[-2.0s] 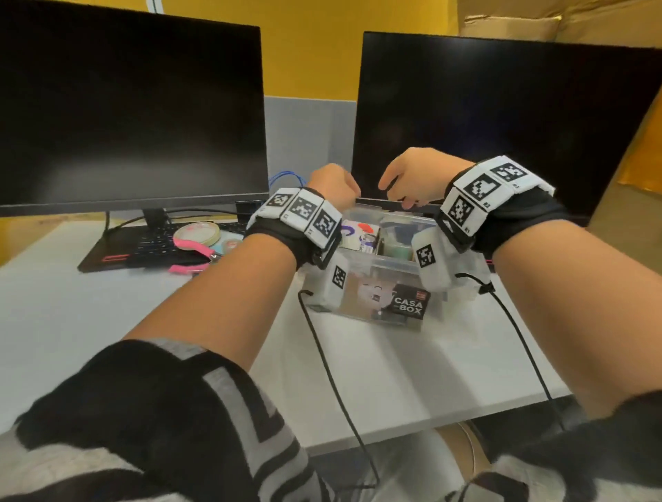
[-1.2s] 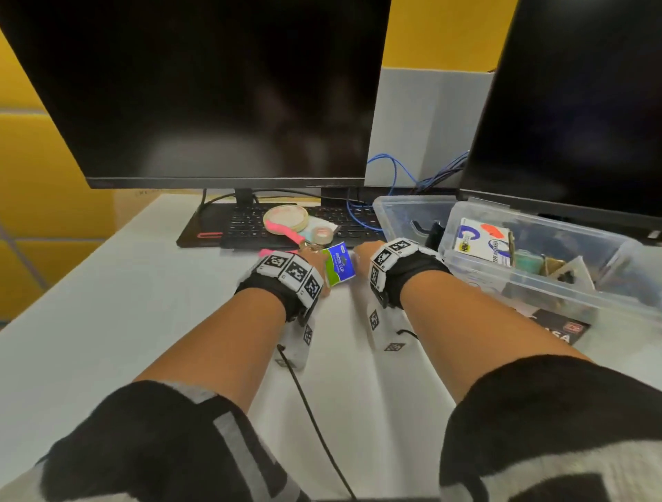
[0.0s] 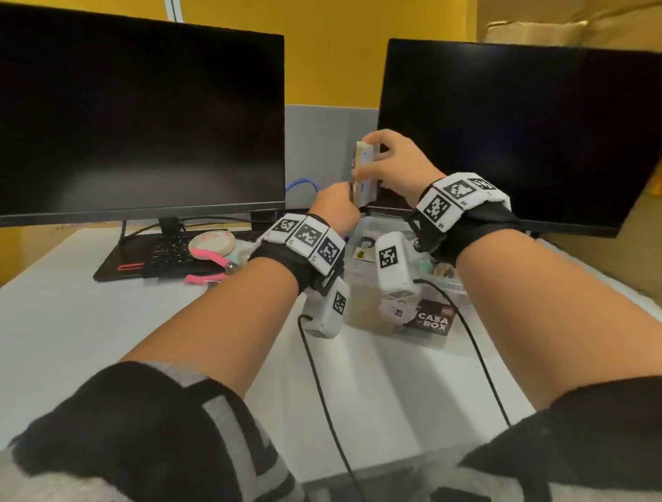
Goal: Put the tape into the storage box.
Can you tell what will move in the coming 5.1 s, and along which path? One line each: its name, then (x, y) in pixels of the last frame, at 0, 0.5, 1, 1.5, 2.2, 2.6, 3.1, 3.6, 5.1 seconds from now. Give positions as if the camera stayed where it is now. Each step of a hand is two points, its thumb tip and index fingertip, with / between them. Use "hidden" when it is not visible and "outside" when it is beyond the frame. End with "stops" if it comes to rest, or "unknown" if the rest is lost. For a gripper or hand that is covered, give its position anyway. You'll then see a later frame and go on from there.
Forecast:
large roll of clear tape: (212, 244) (212, 244) (212, 244) (212, 244) (212, 244) (212, 244) (212, 244) (229, 242) hidden
small colourful stationery box: (363, 173) (493, 238) (476, 268) hidden hidden hidden hidden hidden hidden
light blue sticky note pad: (239, 253) (239, 253) (239, 253) (239, 253) (239, 253) hidden hidden hidden (295, 214)
white card in clear sleeve: (253, 246) (253, 246) (253, 246) (253, 246) (253, 246) (253, 246) (253, 246) (255, 257) (278, 225)
left hand: (354, 212)/(355, 205) (484, 264)/(479, 273) (465, 274)/(460, 266) (466, 274)/(461, 268) (373, 225)/(379, 220) (233, 254)/(242, 248) (257, 270)/(250, 249) (253, 269)/(256, 258) (291, 274)/(283, 241)
right hand: (350, 176)/(359, 147) (494, 245)/(489, 226) (476, 274)/(467, 261) (475, 269)/(476, 265) (403, 223)/(399, 223) (271, 233)/(270, 236) (267, 245)/(268, 241) (259, 249)/(266, 254) (289, 226)/(296, 228)

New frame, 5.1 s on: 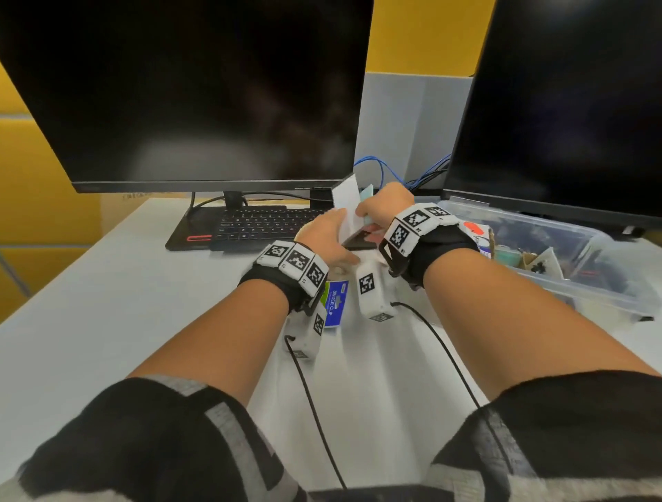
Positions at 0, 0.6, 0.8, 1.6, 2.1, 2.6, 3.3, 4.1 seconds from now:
light blue sticky note pad: (366, 195) (578, 180) (607, 220) (615, 250) (595, 245) (622, 259) (599, 260) hidden
white card in clear sleeve: (348, 205) (520, 177) (558, 192) (545, 208) (539, 204) (533, 199) (526, 202) (554, 202)
left hand: (361, 259)/(352, 223) (518, 189)/(510, 183) (551, 201)/(544, 203) (549, 230)/(545, 216) (541, 235)/(613, 152) (550, 253)/(543, 219) (543, 262)/(539, 214) (540, 251)/(560, 216)
right hand: (360, 208)/(366, 210) (590, 171)/(594, 182) (624, 209)/(616, 218) (621, 243)/(618, 223) (598, 232)/(587, 199) (621, 231)/(626, 229) (593, 238)/(589, 236) (599, 234)/(601, 230)

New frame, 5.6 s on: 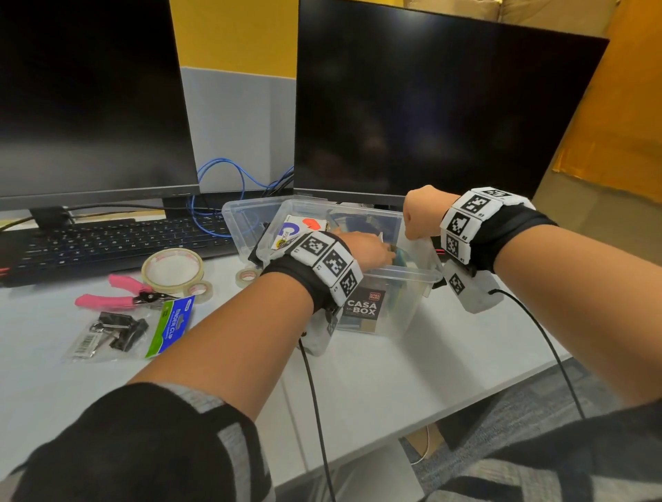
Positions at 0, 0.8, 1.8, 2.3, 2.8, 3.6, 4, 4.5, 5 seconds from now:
left hand: (391, 251)/(377, 253) (401, 263)/(392, 261) (391, 258)/(379, 254) (389, 259)/(378, 251) (392, 263)/(379, 260) (389, 262)/(375, 262) (380, 252)/(382, 255) (331, 209)/(334, 210) (140, 276)/(157, 266)
right hand: (408, 229)/(413, 222) (401, 244)/(406, 234) (398, 264)/(390, 234) (396, 253)/(401, 242) (396, 248)/(401, 246) (396, 245)/(394, 242) (400, 231)/(390, 222) (375, 220)/(365, 221) (188, 247)/(190, 249)

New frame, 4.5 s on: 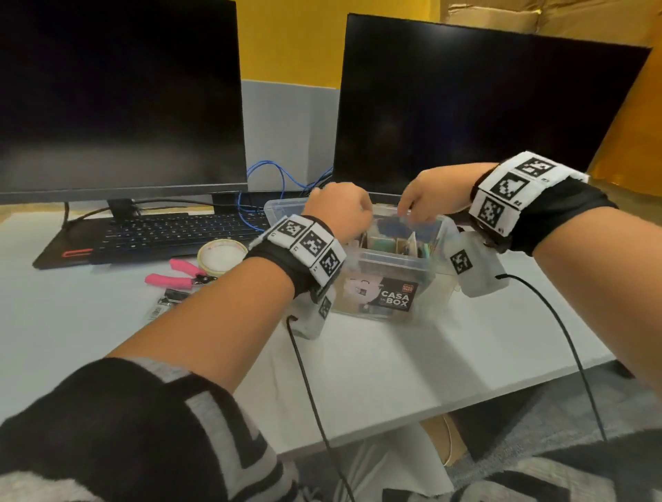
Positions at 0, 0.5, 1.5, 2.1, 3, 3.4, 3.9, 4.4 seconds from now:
large roll of clear tape: (222, 257) (222, 257) (215, 255) (358, 191) (364, 235) (361, 235) hidden hidden
left hand: (369, 205)/(371, 207) (197, 260)/(210, 253) (209, 262)/(208, 250) (342, 212)/(331, 193) (354, 230)/(338, 230) (352, 229)/(337, 230) (315, 197)/(312, 189) (232, 274)/(234, 262)
right hand: (409, 217)/(399, 218) (239, 236)/(239, 239) (224, 261)/(228, 257) (372, 166)/(367, 158) (363, 224)/(367, 232) (364, 239)/(364, 226) (355, 195)/(345, 182) (260, 260)/(262, 261)

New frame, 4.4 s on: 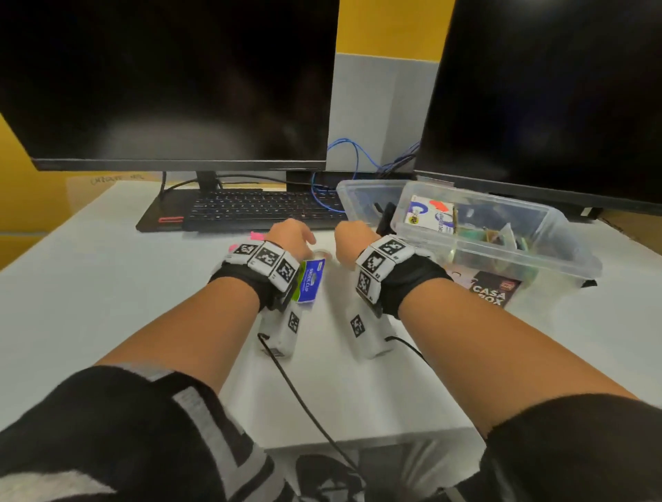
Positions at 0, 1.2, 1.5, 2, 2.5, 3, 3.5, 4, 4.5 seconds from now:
left hand: (312, 251)/(313, 240) (418, 183)/(406, 170) (429, 209)/(416, 202) (428, 211)/(415, 209) (419, 222)/(416, 202) (424, 215)/(414, 207) (424, 209)/(412, 205) (343, 224)/(337, 222) (344, 228)/(339, 220)
right hand: (342, 240)/(341, 241) (451, 167)/(447, 168) (469, 212)/(467, 221) (451, 226)/(459, 233) (461, 235)/(466, 237) (453, 233)/(447, 234) (450, 243)/(448, 243) (459, 231)/(461, 231) (447, 232)/(451, 235)

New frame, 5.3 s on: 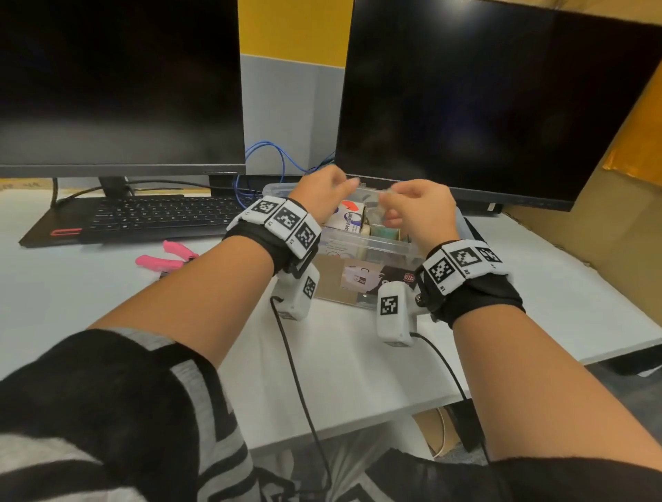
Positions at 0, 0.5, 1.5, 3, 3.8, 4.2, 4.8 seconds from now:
small clear plastic packet: hidden hidden hidden (400, 187) (447, 226) (434, 231) hidden
left hand: (357, 181)/(347, 180) (328, 219)/(333, 201) (303, 253)/(302, 236) (402, 171)/(400, 154) (403, 234)/(433, 235) (405, 235)/(422, 249) (419, 245)/(410, 247)
right hand: (382, 195)/(386, 188) (368, 240)/(372, 239) (363, 236)/(365, 240) (413, 177)/(409, 176) (448, 191)/(445, 195) (430, 214)/(429, 209) (428, 235)/(437, 230)

